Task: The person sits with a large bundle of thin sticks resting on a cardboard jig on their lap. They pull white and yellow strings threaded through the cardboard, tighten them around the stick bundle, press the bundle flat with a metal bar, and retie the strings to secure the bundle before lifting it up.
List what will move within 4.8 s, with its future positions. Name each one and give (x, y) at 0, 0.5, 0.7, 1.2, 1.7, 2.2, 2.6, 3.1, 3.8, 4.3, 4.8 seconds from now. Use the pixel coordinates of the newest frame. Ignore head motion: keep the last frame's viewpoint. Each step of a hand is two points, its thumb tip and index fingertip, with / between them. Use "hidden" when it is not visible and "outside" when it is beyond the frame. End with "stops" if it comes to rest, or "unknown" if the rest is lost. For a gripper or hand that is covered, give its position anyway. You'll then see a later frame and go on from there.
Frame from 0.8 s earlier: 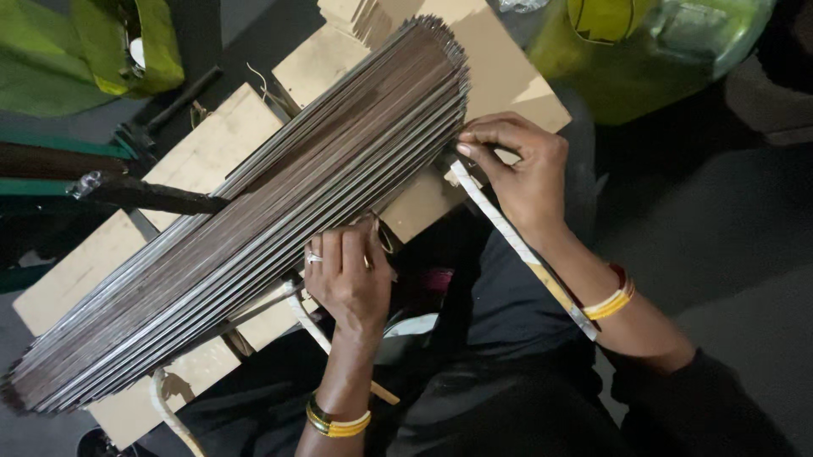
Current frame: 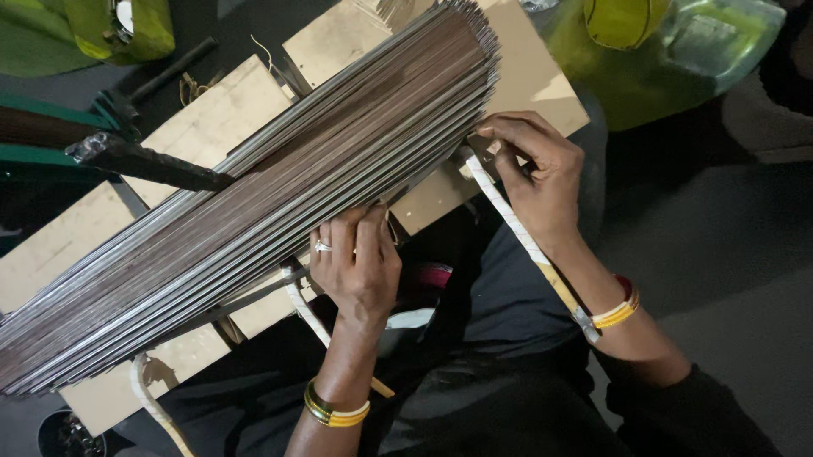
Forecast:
white and yellow strap with silver tip: (531, 248) (531, 248) (531, 248) (531, 248) (531, 248) (531, 248) (524, 233) (538, 237) (543, 101) (470, 49) (487, 71)
white and yellow strap: (324, 336) (324, 336) (324, 336) (324, 336) (324, 336) (324, 336) (309, 383) (154, 335) (144, 321) (187, 288) (169, 281)
left hand: (378, 207)/(379, 205) (380, 207)/(381, 200) (382, 203)/(382, 198) (383, 202)/(384, 198) (393, 199)/(399, 190) (361, 366)/(373, 342) (373, 392)/(366, 387) (156, 317)/(182, 299) (223, 304)/(259, 280) (269, 288)/(259, 262) (230, 393)/(217, 379)
right hand: (499, 146)/(482, 127) (496, 152)/(485, 129) (497, 150)/(479, 123) (505, 150)/(483, 118) (489, 137)/(468, 110) (571, 209)/(562, 194) (552, 260)/(560, 227) (565, 265)/(570, 241) (592, 80)/(631, 44) outside (365, 120)/(389, 80)

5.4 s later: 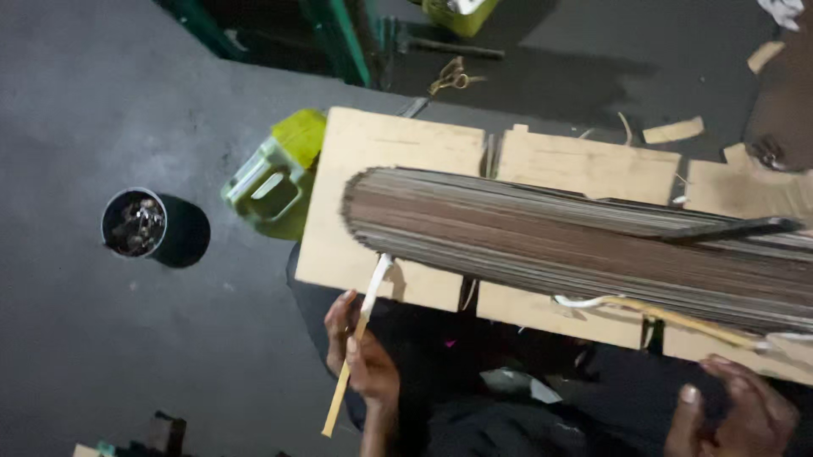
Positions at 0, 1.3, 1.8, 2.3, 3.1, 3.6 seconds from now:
white and yellow strap: (356, 343) (369, 296) stops
pink and white bucket: (518, 378) (518, 378) (499, 428) outside outside outside
left hand: (348, 339)/(334, 294) (503, 245)/(511, 201) (502, 229)/(492, 190) (521, 228)/(490, 199) (536, 207)/(506, 183) (643, 175)/(614, 142)
right hand: (687, 377)/(719, 353) (609, 385)/(597, 358) (542, 367)/(548, 345) (474, 430)/(486, 400) outside/(550, 449) outside

